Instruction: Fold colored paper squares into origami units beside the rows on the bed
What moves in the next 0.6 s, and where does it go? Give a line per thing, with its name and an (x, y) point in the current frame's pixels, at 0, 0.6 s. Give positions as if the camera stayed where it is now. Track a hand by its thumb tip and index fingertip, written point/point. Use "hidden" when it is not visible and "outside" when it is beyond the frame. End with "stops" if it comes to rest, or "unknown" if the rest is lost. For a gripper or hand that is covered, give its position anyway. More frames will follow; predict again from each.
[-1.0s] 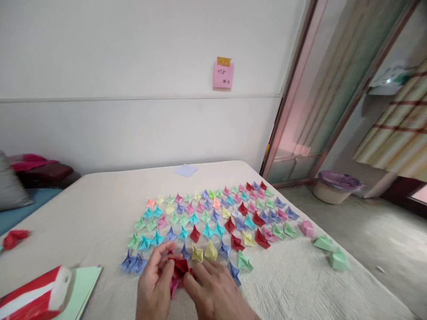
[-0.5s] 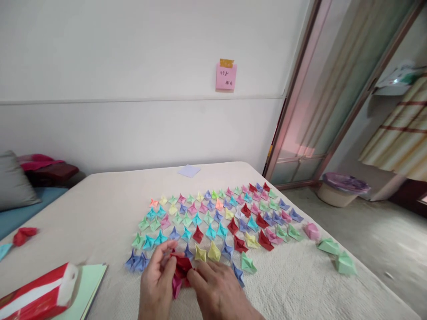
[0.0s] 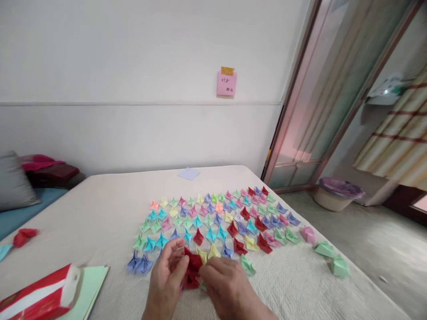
red origami unit: (193, 262) (270, 264)
right hand: (207, 273)/(206, 286) (279, 277)/(270, 273)

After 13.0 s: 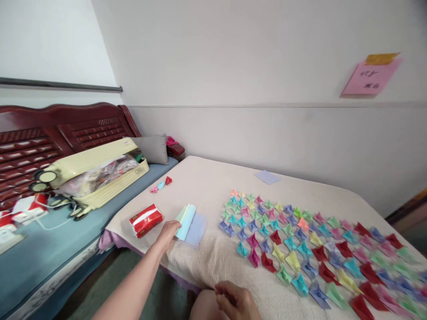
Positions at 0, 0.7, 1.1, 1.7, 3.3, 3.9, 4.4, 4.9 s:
left hand: (182, 220)/(181, 217) (186, 228)/(185, 224) (190, 245)/(190, 227) unknown
right hand: (215, 297)/(213, 299) (199, 241)/(202, 237) (199, 238)/(200, 233) (202, 244)/(202, 240) unknown

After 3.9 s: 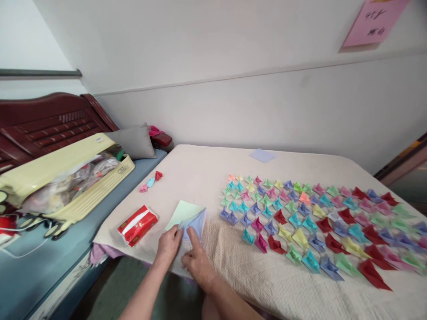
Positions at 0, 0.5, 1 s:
green-topped stack of paper squares: (186, 219) (178, 213) (188, 221)
left hand: (180, 230)/(182, 230) (173, 225)/(175, 232) (185, 238)/(188, 241)
right hand: (186, 259)/(190, 228) (198, 233)/(200, 226) (201, 231)/(199, 228)

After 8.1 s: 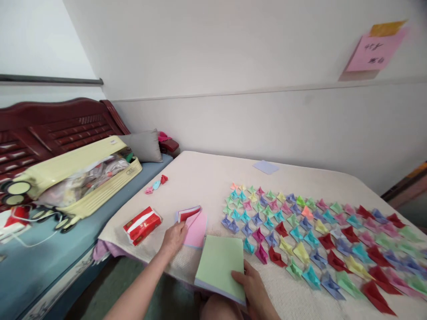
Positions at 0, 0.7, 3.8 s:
green-topped stack of paper squares: (222, 266) (222, 254) hidden
red and white tissue pack: (142, 225) (142, 225) (158, 213)
left hand: (188, 229)/(187, 225) (179, 223)/(178, 220) (155, 223)/(148, 204)
right hand: (232, 274)/(227, 258) (232, 262)/(227, 248) unknown

